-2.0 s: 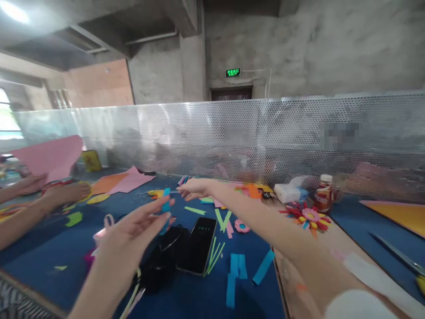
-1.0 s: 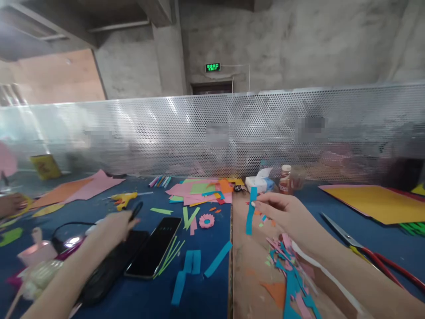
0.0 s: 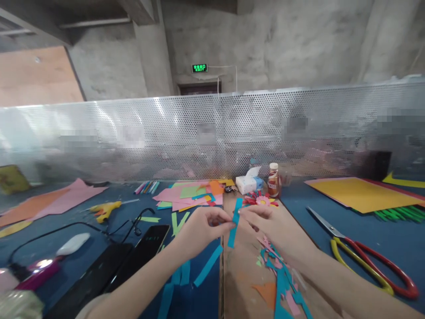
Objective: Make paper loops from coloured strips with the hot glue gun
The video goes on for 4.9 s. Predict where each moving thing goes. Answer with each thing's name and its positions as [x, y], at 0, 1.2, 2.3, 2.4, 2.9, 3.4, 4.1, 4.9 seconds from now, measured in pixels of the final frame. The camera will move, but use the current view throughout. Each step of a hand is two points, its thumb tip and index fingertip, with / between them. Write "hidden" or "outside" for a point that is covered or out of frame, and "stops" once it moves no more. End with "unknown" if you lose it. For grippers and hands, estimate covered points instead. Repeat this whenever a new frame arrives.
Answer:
blue paper strip: [235, 222] [228, 239] [207, 306] [207, 307] [211, 301] [212, 294] [204, 318] outside
left hand: [235, 224]/[233, 227] [227, 232]/[229, 234] [199, 296]/[201, 302] [198, 298]/[202, 304] [198, 289]/[198, 296] [205, 277]/[209, 279] [195, 305]/[199, 307] [194, 308]/[197, 314]
right hand: [240, 209]/[246, 223] [235, 239]/[251, 237] [209, 305]/[213, 314] [208, 306]/[213, 316] [210, 294]/[218, 303] [211, 290]/[231, 284] [205, 304]/outside [206, 318]/outside

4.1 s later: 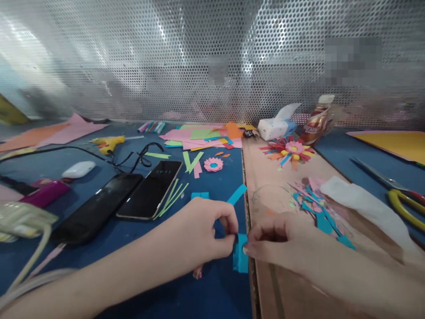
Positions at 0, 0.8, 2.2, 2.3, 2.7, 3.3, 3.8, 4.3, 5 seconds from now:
blue paper strip: [241, 253] [238, 257] [237, 256] [237, 255] [236, 256] [238, 251] [216, 262] [172, 261] [172, 261]
blue paper strip: [236, 196] [236, 196] [236, 196] [236, 196] [236, 196] [236, 196] [236, 196] [236, 196] [229, 203]
left hand: [232, 241]/[237, 244] [228, 242]/[231, 247] [195, 280]/[233, 272] [197, 281]/[235, 274] [194, 281]/[233, 274] [194, 259]/[222, 251] [201, 239]/[219, 228] [169, 233]/[180, 238] [161, 207]/[183, 202]
right hand: [243, 241]/[248, 254] [240, 251]/[240, 258] [242, 253]/[246, 268] [243, 253]/[246, 268] [244, 255]/[245, 268] [242, 248]/[244, 258] [221, 258]/[225, 265] [243, 179]/[250, 193] [241, 187]/[251, 192]

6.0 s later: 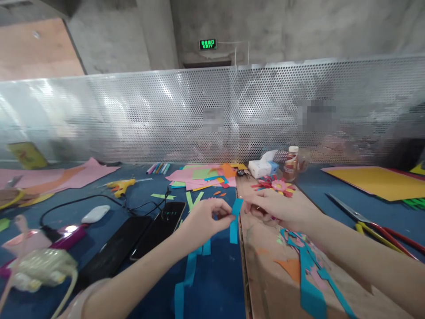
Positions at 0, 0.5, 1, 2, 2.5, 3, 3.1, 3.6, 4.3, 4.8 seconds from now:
blue paper strip: [235, 220] [225, 204] [205, 186] [234, 229] [232, 237] [227, 253] [227, 253] [224, 256] stops
left hand: [234, 217]/[233, 219] [226, 203]/[222, 206] [208, 186]/[205, 191] [230, 227]/[234, 228] [228, 236]/[229, 238] [218, 249]/[223, 252] [218, 249]/[221, 251] [219, 247]/[218, 251] [218, 246]/[217, 251] [216, 251]/[219, 247]
right hand: [242, 199]/[250, 212] [226, 249]/[226, 250] unknown

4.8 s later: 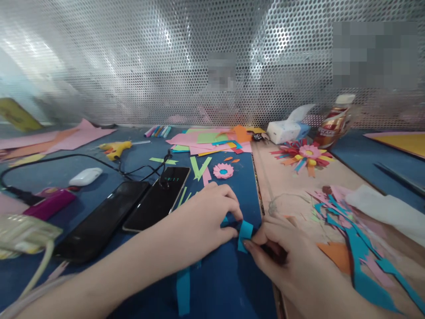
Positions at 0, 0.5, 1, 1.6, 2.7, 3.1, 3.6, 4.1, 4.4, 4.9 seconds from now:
blue paper strip: [245, 236] [246, 234] [245, 233] [245, 234] [246, 232] [246, 232] [245, 231] [248, 233] [252, 229] [261, 247]
left hand: [234, 229]/[239, 226] [241, 238]/[238, 234] [239, 237]/[238, 239] [238, 237]/[238, 241] [239, 240]/[238, 243] [238, 239]/[237, 244] [233, 237]/[234, 241] [245, 235]/[242, 235] [250, 233]/[244, 232] [255, 244]/[251, 245]
right hand: [253, 239]/[259, 255] [253, 239]/[259, 254] [254, 240]/[258, 254] [253, 241]/[257, 254] [264, 253]/[252, 263] [259, 248]/[251, 257] [264, 248]/[251, 258] [276, 229]/[261, 223] [273, 238]/[258, 230] [275, 253]/[263, 259]

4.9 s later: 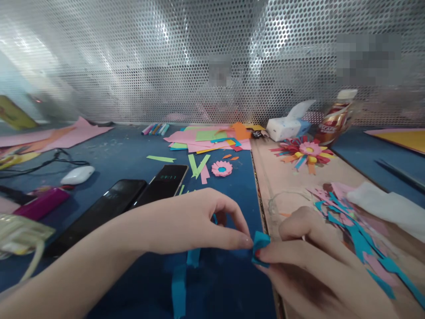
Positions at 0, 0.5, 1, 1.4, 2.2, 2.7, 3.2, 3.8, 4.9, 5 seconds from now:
blue paper strip: [260, 247] [264, 260] [263, 264] [266, 255] [268, 254] [266, 255] [266, 254] [266, 248] [257, 235] [257, 233]
left hand: [254, 244]/[250, 245] [258, 255]/[278, 252] [255, 247]/[269, 252] [256, 250]/[269, 258] [252, 257]/[267, 260] [245, 248]/[268, 257] [244, 251]/[270, 261] [253, 249]/[269, 256] [249, 232]/[257, 233] [248, 232]/[256, 233]
right hand: [275, 253]/[263, 260] [278, 267]/[269, 270] [264, 282]/[257, 248] [260, 279]/[250, 264] [266, 271]/[257, 267] [258, 260]/[248, 230] [260, 258]/[255, 223] [272, 265]/[269, 273] [271, 250]/[265, 252] [272, 252]/[265, 252]

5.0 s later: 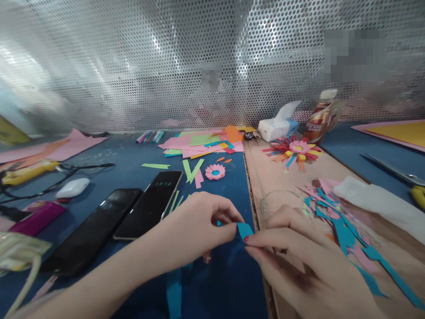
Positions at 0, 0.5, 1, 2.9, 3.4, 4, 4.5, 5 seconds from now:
blue paper strip: [244, 231] [246, 223] [248, 218] [238, 231] stops
left hand: [237, 231]/[245, 231] [237, 216]/[245, 217] [236, 206]/[248, 204] [142, 308]/[177, 309] [148, 302]/[169, 290] [135, 302]/[173, 304] [136, 310]/[171, 306] [115, 305]/[161, 282]
right hand: [258, 248]/[250, 248] [265, 238]/[261, 237] [253, 229]/[251, 251] unknown

